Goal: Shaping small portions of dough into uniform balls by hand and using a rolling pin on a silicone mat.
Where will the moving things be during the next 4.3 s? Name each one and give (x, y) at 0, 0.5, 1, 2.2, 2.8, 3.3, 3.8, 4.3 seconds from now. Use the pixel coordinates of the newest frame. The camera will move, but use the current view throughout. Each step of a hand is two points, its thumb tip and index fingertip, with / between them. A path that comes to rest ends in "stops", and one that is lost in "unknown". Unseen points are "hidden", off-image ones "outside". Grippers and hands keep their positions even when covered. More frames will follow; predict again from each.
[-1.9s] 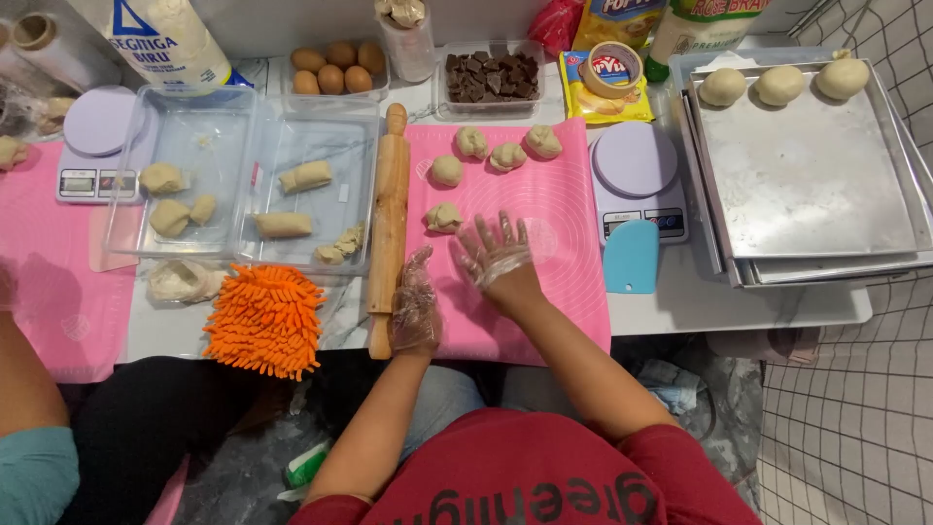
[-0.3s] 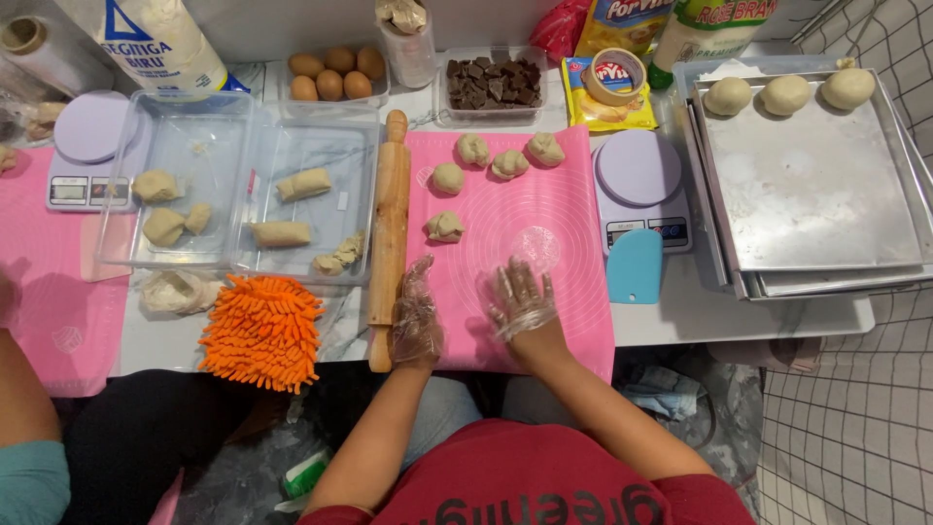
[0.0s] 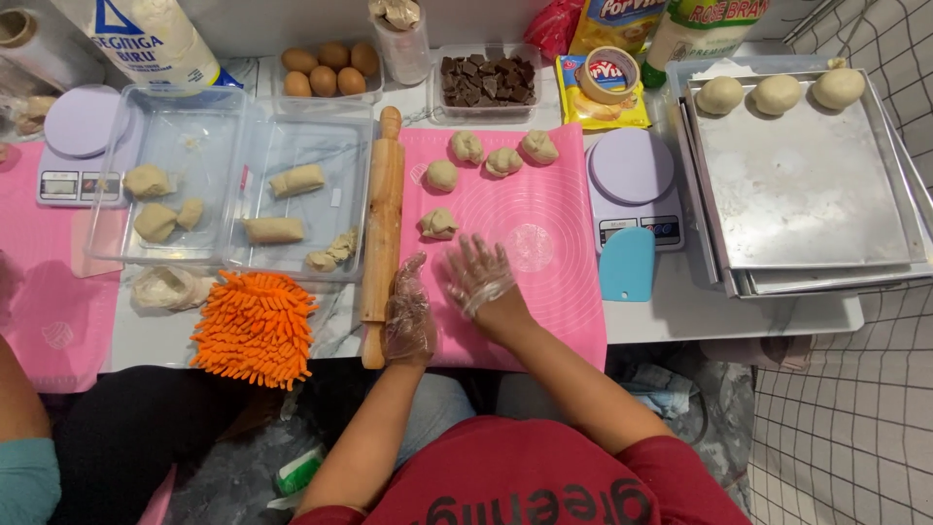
left hand: (424, 273)/(420, 240) (415, 290)/(425, 259) (418, 286)/(417, 245) (419, 289)/(427, 256) (420, 282)/(420, 246) (425, 291)/(422, 252) (424, 283)/(421, 244) (423, 293)/(422, 252)
right hand: (440, 298)/(445, 250) (462, 273)/(465, 235) (485, 273)/(491, 233) (475, 275)/(485, 235) (471, 269)/(482, 228) (530, 262)/(537, 226) (478, 286)/(476, 246) (481, 284)/(485, 249)

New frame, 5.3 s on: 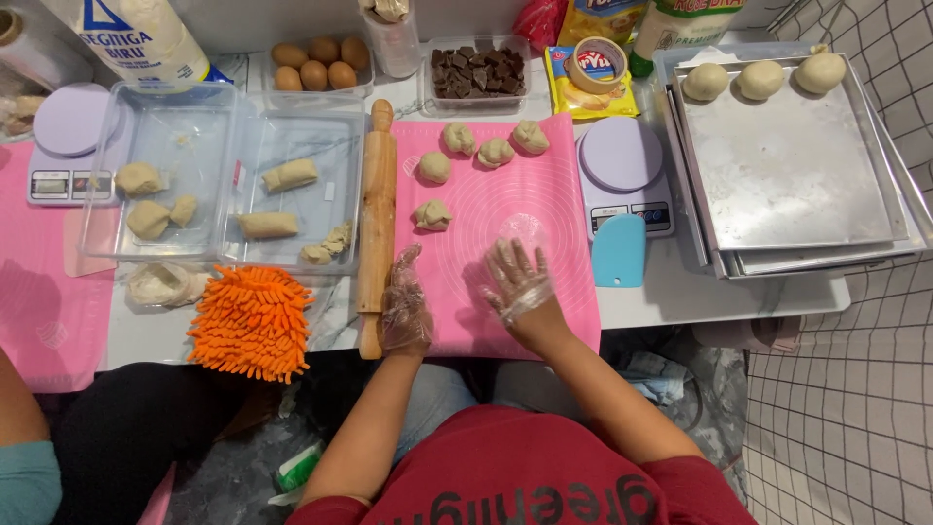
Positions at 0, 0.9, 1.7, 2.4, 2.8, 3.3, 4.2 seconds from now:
left hand: (406, 276)/(403, 235) (410, 270)/(410, 235) (409, 267)/(406, 231) (522, 362)/(523, 342) (538, 383)/(543, 368) (548, 396)/(529, 362) (462, 332)/(445, 311)
right hand: (488, 292)/(490, 248) (460, 241)/(481, 205) (545, 237)/(560, 189) (595, 296)/(554, 251) (617, 293)/(592, 232) (579, 316)/(614, 270) (480, 261)/(480, 228)

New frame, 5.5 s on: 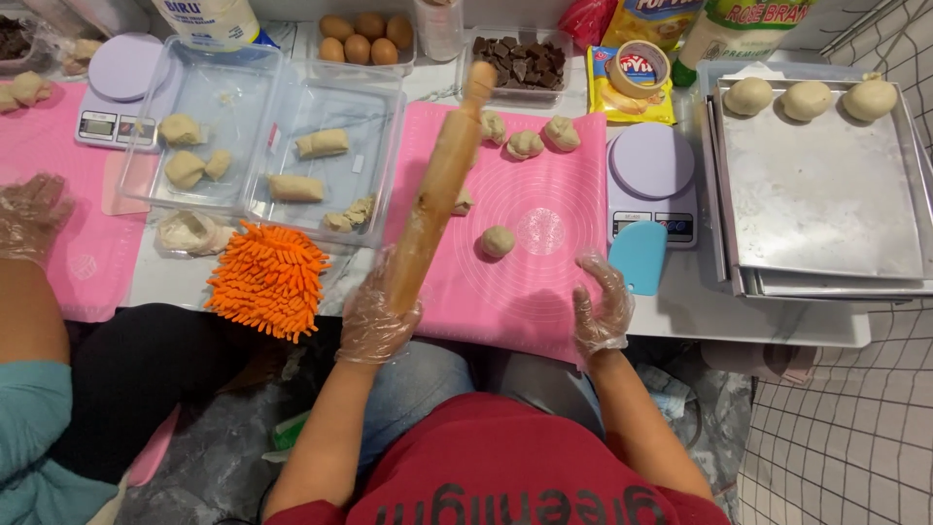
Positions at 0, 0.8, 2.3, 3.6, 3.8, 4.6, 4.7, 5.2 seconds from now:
wooden rolling pin: (434, 204) (474, 243) (478, 249) (495, 276) (490, 271) (463, 226) stops
left hand: (423, 302)/(396, 253) (445, 298)/(429, 257) (458, 270)/(441, 227) (479, 332)/(461, 290) (478, 322)/(458, 277) (455, 244)/(439, 203) (455, 249)/(440, 206) (456, 267)/(439, 225)
right hand: (573, 289)/(580, 260) (486, 208)/(490, 206) (499, 232)/(499, 197) (516, 294)/(531, 254) (514, 286)/(524, 246) (462, 230)/(459, 195) (477, 249)/(470, 214) (504, 261)/(501, 252)

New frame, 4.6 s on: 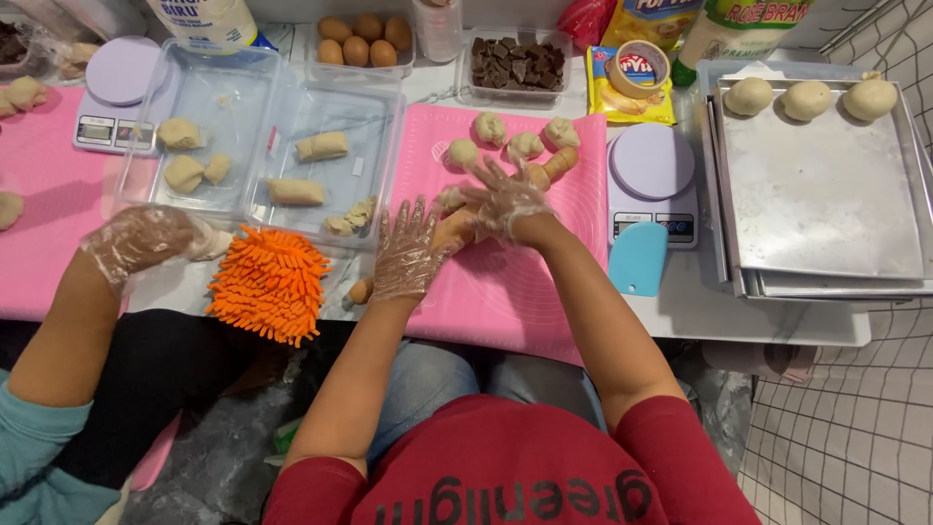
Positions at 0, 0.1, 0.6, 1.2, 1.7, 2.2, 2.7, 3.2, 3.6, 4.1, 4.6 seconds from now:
wooden rolling pin: (462, 226) (464, 224) (468, 223) (450, 192) (416, 201) (400, 198) stops
left hand: (454, 244)/(437, 203) (454, 249)/(439, 206) (455, 268)/(438, 226) (446, 257)/(420, 213) (437, 251)/(418, 210) (415, 236)/(414, 206) (404, 232)/(421, 198) (404, 235)/(423, 207) (411, 237)/(425, 215) (410, 235)/(427, 219) (417, 229)/(429, 219)
right hand: (461, 230)/(458, 195) (477, 249)/(469, 213) (503, 261)/(501, 252) (509, 269)/(499, 262) (527, 268)/(508, 251) (591, 175)/(589, 161) (531, 72)/(566, 47) (533, 44)/(540, 37) (503, 230)/(504, 219) (496, 233)/(495, 223) (489, 241)/(491, 228)

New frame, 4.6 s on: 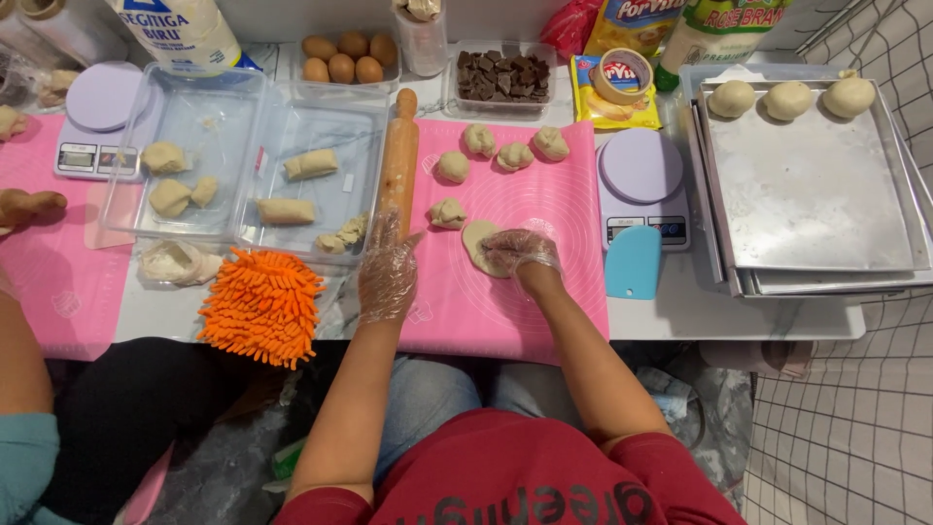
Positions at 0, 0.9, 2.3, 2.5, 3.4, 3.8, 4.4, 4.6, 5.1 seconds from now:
left hand: (412, 246)/(423, 235) (468, 254)/(461, 229) (478, 251)/(477, 234) (483, 255)/(482, 242) (483, 260)/(480, 252) (483, 260)/(484, 249) (482, 260)/(484, 253) (480, 263)/(481, 252) (484, 258)/(487, 248)
right hand: (485, 255)/(486, 242) (487, 256)/(486, 249) (490, 258)/(498, 230) (487, 258)/(492, 236) (501, 253)/(500, 250) (514, 242)/(509, 228) (517, 235)/(509, 233) (508, 241)/(503, 237) (523, 236)/(529, 246)

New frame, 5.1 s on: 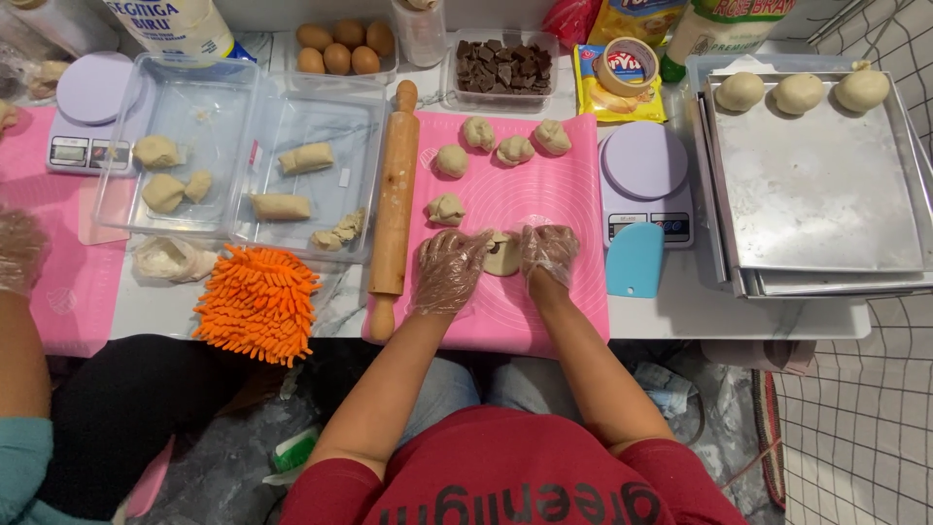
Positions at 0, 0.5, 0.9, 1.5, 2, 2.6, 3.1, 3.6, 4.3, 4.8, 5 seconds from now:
left hand: (481, 253)/(485, 243) (479, 258)/(485, 245) (490, 257)/(487, 251) (474, 249)/(480, 238) (482, 251)/(483, 246) (455, 243)/(469, 229) (447, 253)/(461, 248) (464, 263)/(460, 230) (474, 273)/(474, 223) (493, 271)/(472, 218) (479, 266)/(454, 215)
right hand: (522, 231)/(528, 240) (512, 240)/(519, 245) (521, 253)/(522, 254) (530, 259)/(525, 248) (498, 252)/(501, 247) (506, 264)/(502, 253) (492, 256)/(497, 247) (490, 246)/(491, 238) (494, 248)/(505, 240) (490, 238)/(505, 225) (494, 231)/(499, 226)

